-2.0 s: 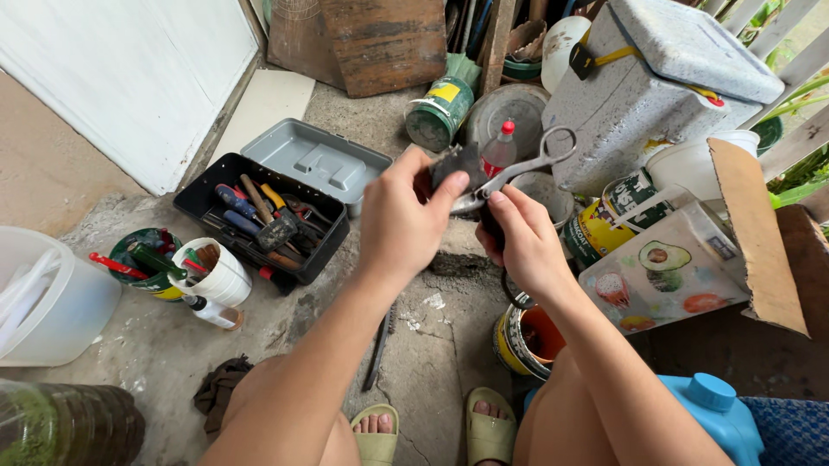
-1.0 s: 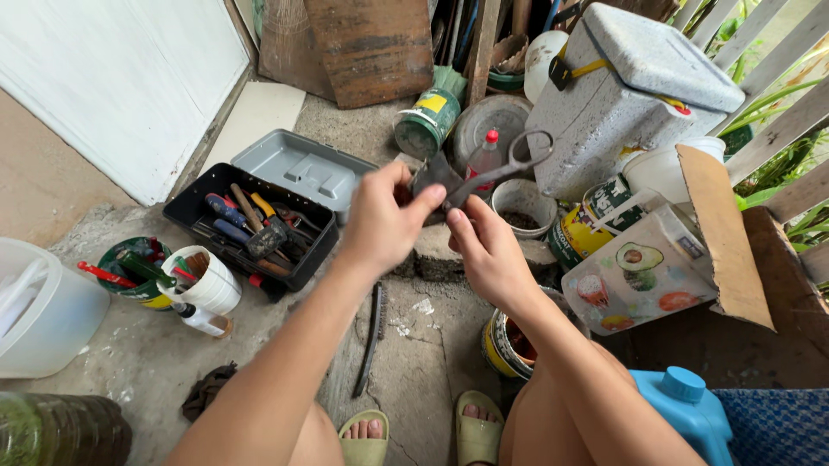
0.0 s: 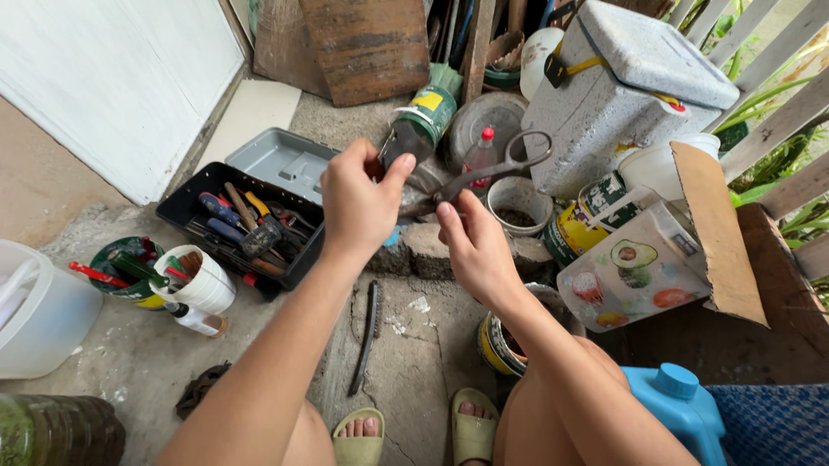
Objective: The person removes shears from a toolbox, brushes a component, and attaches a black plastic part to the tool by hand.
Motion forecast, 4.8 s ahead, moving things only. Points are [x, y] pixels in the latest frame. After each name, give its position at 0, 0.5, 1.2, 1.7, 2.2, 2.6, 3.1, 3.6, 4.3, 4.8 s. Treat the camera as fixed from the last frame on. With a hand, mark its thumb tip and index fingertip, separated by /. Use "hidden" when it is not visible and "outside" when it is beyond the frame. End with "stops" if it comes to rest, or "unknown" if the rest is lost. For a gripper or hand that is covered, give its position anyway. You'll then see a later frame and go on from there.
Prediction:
dark metal shears with loop handles: [460, 185] [462, 181] [474, 163] [473, 197] [487, 209] [499, 225] [497, 248] [507, 239] [534, 271] outside
folded black sandpaper piece: [404, 145] [430, 170] [431, 143] [408, 185] [426, 203] [453, 220] [456, 240] [470, 236] [505, 254] outside
left hand: [409, 157]/[385, 175] [434, 181]/[409, 192] [433, 154]/[395, 179] [420, 202]/[400, 214] [439, 212]/[405, 231] [467, 231]/[430, 235] [467, 255]/[437, 249] [477, 248]/[443, 248] [516, 265]/[477, 266] outside
right hand: [441, 211]/[437, 209] [442, 206]/[436, 208] [448, 190]/[444, 194] [454, 235]/[453, 226] [470, 241]/[455, 246] [485, 253]/[470, 261] [483, 275]/[462, 276] [486, 266]/[468, 280] [519, 294]/[489, 301] outside

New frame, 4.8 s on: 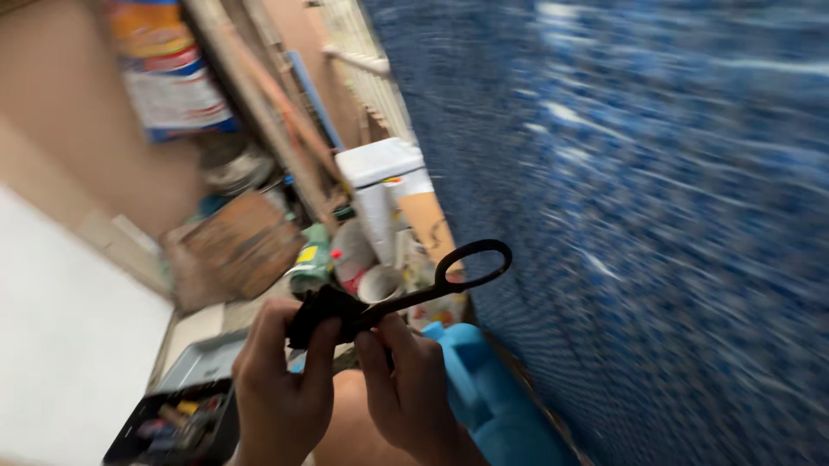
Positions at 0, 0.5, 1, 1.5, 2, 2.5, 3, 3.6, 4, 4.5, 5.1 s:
dark metal shears with loop handles: [381, 311] [528, 332] [474, 277] [454, 256] [451, 273] [395, 274] [323, 300] [294, 322] [288, 333] [267, 350] [259, 355]
folded black sandpaper piece: [324, 313] [453, 317] [434, 287] [417, 255] [404, 259] [349, 264] [269, 306] [244, 323] [245, 341] [223, 355] [205, 362]
left hand: [329, 320]/[312, 321] [460, 321]/[439, 316] [438, 296]/[419, 298] [420, 264]/[409, 263] [412, 269]/[404, 272] [353, 272]/[347, 276] [275, 312]/[265, 314] [252, 330]/[235, 335] [238, 341]/[226, 345] [224, 353]/[209, 366] [218, 365]/[206, 378]
right hand: [364, 336]/[363, 330] [499, 357]/[491, 331] [462, 313]/[459, 321] [442, 281]/[429, 285] [442, 289]/[439, 298] [386, 292]/[381, 306] [314, 324]/[314, 335] [284, 340]/[280, 353] [276, 352]/[278, 370] [258, 371]/[261, 388] [254, 373]/[254, 388]

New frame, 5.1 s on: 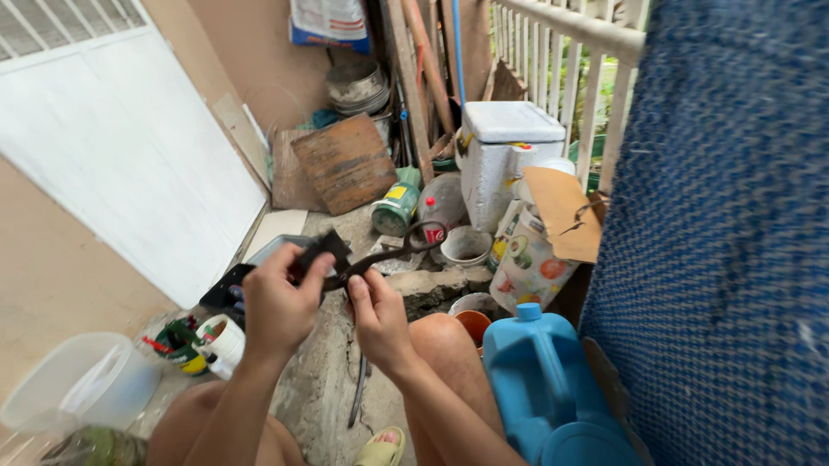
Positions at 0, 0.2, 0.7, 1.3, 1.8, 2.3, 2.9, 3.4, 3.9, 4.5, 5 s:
folded black sandpaper piece: [323, 252] [326, 260] [313, 251] [333, 262] [326, 261] [318, 246] [331, 254] [315, 241] [331, 252] [280, 233] [300, 254]
left hand: [334, 260]/[318, 267] [334, 265]/[315, 271] [327, 257]/[312, 264] [339, 261]/[321, 267] [337, 265]/[317, 274] [324, 248]/[309, 261] [343, 260]/[326, 268] [328, 250]/[318, 264] [323, 246]/[311, 261] [284, 239]/[273, 266] [301, 254]/[290, 267]
right hand: [355, 279]/[349, 292] [354, 282]/[343, 288] [350, 283]/[345, 292] [356, 281]/[347, 289] [355, 282]/[351, 293] [355, 280]/[353, 295] [361, 280]/[354, 289] [360, 280]/[355, 294] [363, 279]/[358, 293] [375, 272]/[368, 289] [361, 276]/[356, 294]

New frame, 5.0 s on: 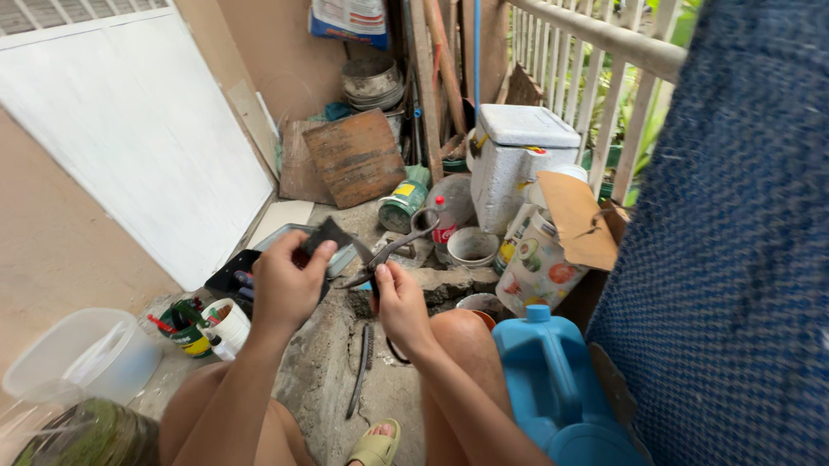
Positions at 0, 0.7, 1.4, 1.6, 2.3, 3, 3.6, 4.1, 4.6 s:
dark metal shears with loop handles: [381, 256] [144, 222] outside outside outside hidden hidden hidden hidden
folded black sandpaper piece: [325, 239] [64, 239] outside outside outside hidden hidden hidden hidden
left hand: [327, 239]/[314, 252] [80, 237]/[73, 261] outside outside outside unknown
right hand: [380, 266]/[373, 284] [153, 246]/[169, 271] outside outside outside unknown

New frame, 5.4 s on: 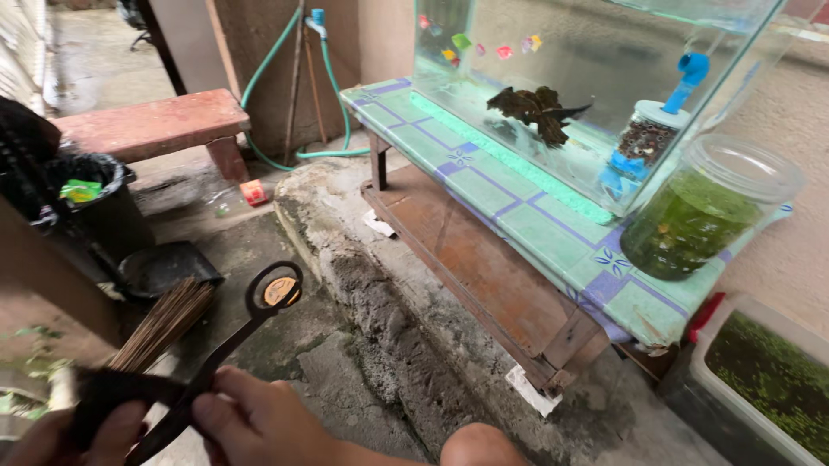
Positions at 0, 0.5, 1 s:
dark metal shears with loop handles: [202, 378] [251, 351] [254, 353]
folded black sandpaper piece: [114, 395] [189, 358] [202, 357]
left hand: [123, 415]/[113, 421] [194, 370]/[182, 360] [189, 353]/[166, 361]
right hand: [197, 410]/[200, 417] [245, 375]/[242, 380] [250, 376]/[244, 382]

